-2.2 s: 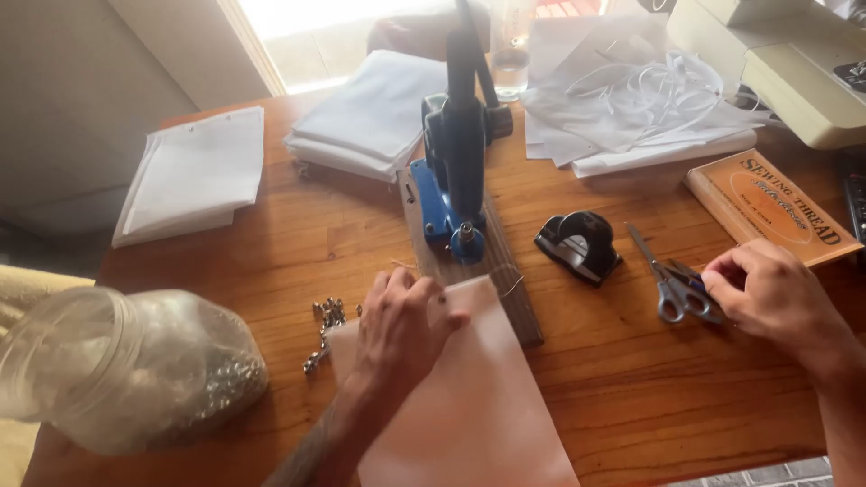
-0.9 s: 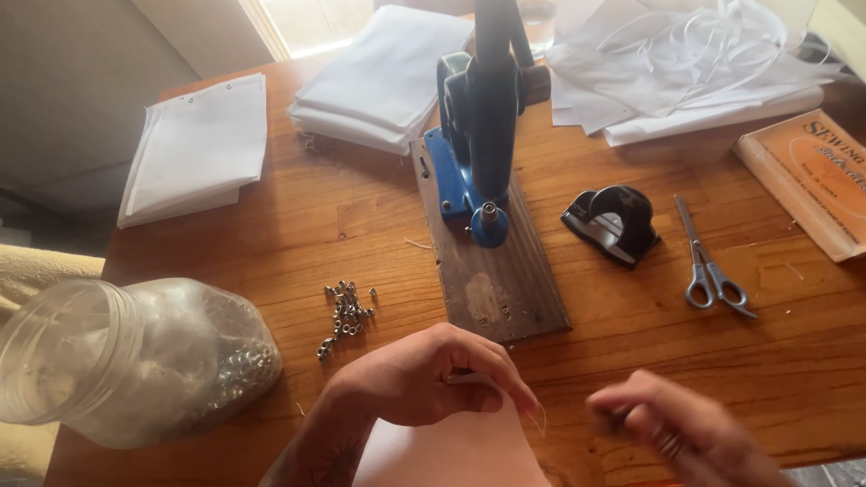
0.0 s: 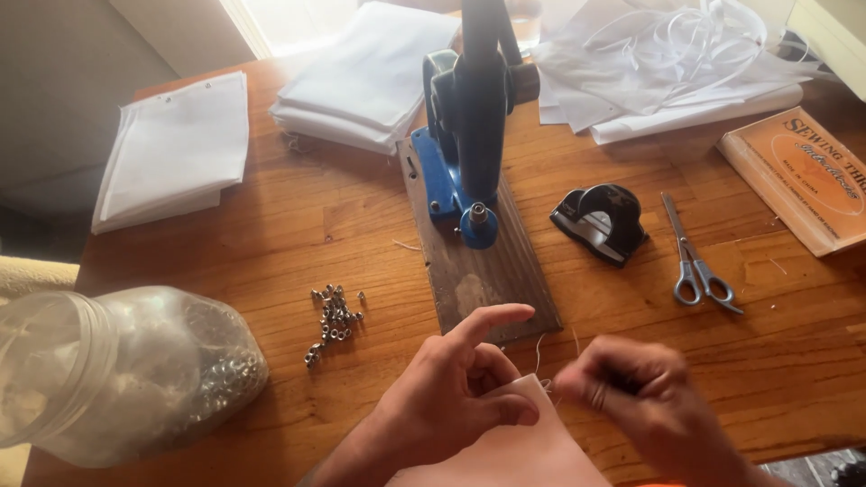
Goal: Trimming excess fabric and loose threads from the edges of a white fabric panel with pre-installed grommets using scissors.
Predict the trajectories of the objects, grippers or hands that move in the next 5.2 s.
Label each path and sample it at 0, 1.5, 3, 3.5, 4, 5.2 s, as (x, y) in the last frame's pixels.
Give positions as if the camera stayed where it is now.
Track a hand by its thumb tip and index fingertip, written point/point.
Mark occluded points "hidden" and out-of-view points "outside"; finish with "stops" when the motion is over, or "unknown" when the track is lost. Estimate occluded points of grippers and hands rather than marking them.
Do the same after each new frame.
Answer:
white fabric panel with grommets: (507, 456) (537, 451) (514, 456) (512, 455) (522, 457) (551, 455)
blue-handled thread snips: (616, 381) (576, 403) (588, 388) (569, 392) (563, 389) (580, 405)
left hand: (534, 418)/(534, 318) (548, 428)/(570, 371) (544, 434)/(567, 352) (544, 431)/(562, 346) (535, 428)/(558, 330) (549, 426)/(521, 353)
right hand: (559, 384)/(572, 406) (585, 414)/(549, 405) (595, 400)/(567, 389) (582, 398)/(558, 379) (582, 395)/(562, 368) (591, 418)/(556, 405)

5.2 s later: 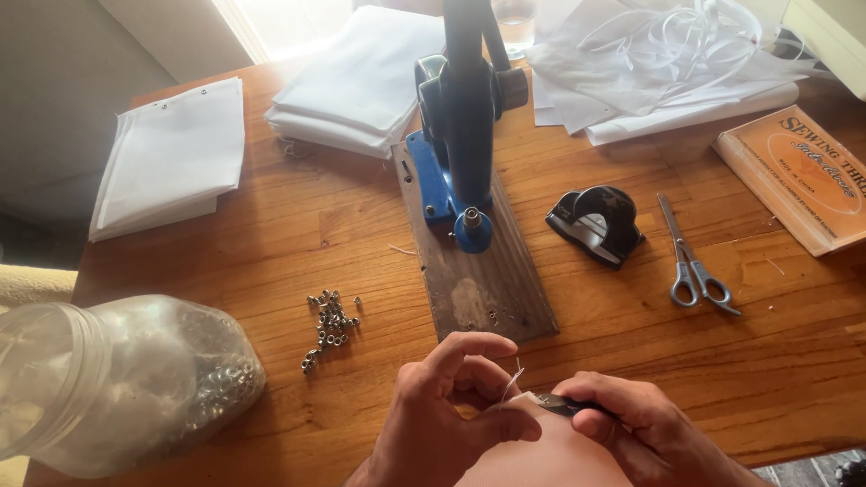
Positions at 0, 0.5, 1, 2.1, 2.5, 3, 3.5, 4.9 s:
white fabric panel with grommets: (541, 457) (546, 454) (543, 452) (488, 416) (524, 414) (522, 408) stops
blue-handled thread snips: (571, 406) (567, 400) (577, 385) (647, 379) (655, 393) (618, 318) (555, 273) (553, 276)
left hand: (540, 428)/(511, 354) (540, 427)/(503, 361) (542, 419)/(505, 353) (494, 329)/(487, 295) (527, 293)/(528, 287) (508, 283)/(512, 283) (508, 281)/(511, 281) (497, 276)/(499, 278)
right hand: (582, 420)/(549, 406) (585, 414)/(550, 399) (592, 398)/(561, 396) (602, 380)/(591, 380) (616, 388)/(619, 398) (605, 342)/(595, 300) (558, 281)/(586, 283) (546, 283)/(572, 292)

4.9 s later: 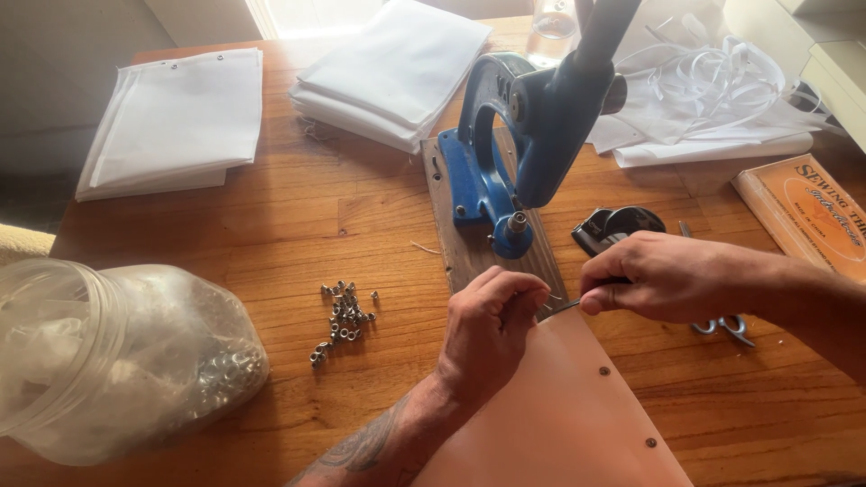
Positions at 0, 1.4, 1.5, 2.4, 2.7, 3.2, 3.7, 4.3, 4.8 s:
white fabric panel with grommets: (555, 426) (637, 431) (650, 432) (600, 460) (586, 452) (621, 445) (626, 469) (625, 461) (617, 455)
blue-handled thread snips: (589, 296) (785, 367) (791, 353) (652, 400) (669, 403) (678, 363) (622, 378) (624, 371) (639, 380)
left hand: (541, 291)/(543, 293) (521, 344)/(522, 341) (526, 346)/(524, 348) (550, 391)/(549, 380) (523, 341)/(523, 350) (570, 386)/(576, 357) (575, 395)/(580, 364) (578, 393)/(574, 363) (523, 392)/(553, 357)
right hand: (582, 302)/(606, 314) (738, 363)/(738, 373) (743, 352)/(755, 344) (619, 416)/(627, 406) (631, 421)/(638, 412) (670, 389)/(657, 336) (617, 399)/(612, 365) (626, 386)/(622, 365) (652, 399)/(642, 370)

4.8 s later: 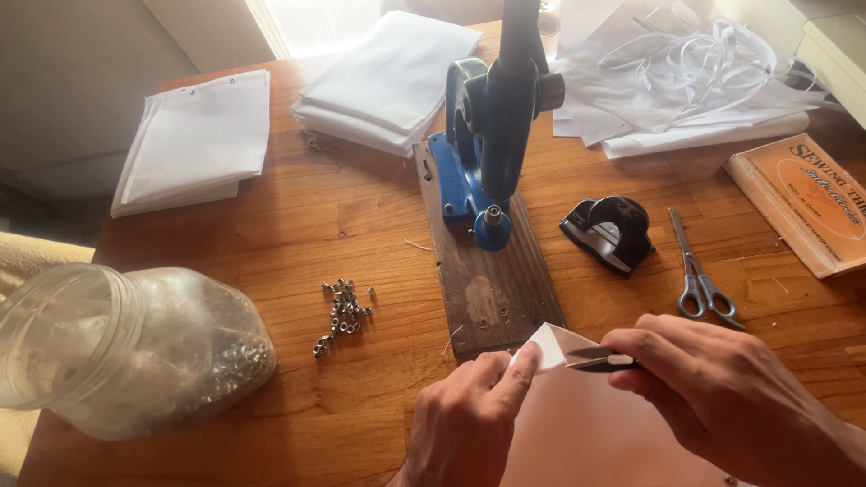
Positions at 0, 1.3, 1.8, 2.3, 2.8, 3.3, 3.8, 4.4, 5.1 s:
white fabric panel with grommets: (589, 433) (628, 399) (577, 396) (586, 393) (584, 397) (576, 410) (568, 417) (553, 424) (576, 421)
blue-handled thread snips: (606, 360) (717, 289) (736, 328) (711, 306) (628, 351) (574, 360) (582, 363) (569, 380) (623, 359)
left hand: (503, 376)/(526, 341) (529, 397)/(523, 356) (487, 329)/(485, 309) (463, 307)/(465, 309) (514, 357)/(494, 317) (538, 382)/(512, 334) (530, 372)/(517, 357) (518, 380)/(526, 383) (511, 376)/(512, 391)
right hand: (618, 378)/(608, 351) (653, 285)/(658, 284) (687, 323)/(693, 322) (673, 307)/(685, 320) (627, 367)/(631, 323) (580, 374)/(580, 344) (599, 373)/(592, 343) (580, 396)/(578, 367) (619, 381)/(610, 333)

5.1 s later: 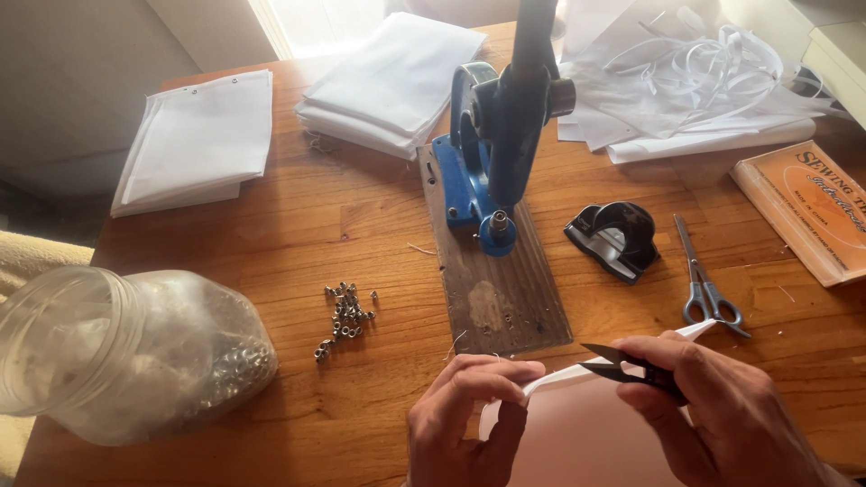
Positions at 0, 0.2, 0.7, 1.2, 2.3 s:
white fabric panel with grommets: (589, 433) (592, 449) (596, 388) (608, 373) (526, 378)
blue-handled thread snips: (636, 371) (611, 398) (721, 302) (794, 361) (820, 336)
left hand: (522, 386)/(523, 401) (540, 385)/(533, 387) (525, 427)/(508, 368) (476, 380)/(478, 355) (453, 427)/(467, 406)
right hand: (630, 392)/(622, 343) (587, 383)/(564, 371) (675, 315)/(657, 304) (753, 335)/(737, 353) (621, 381)/(602, 378)

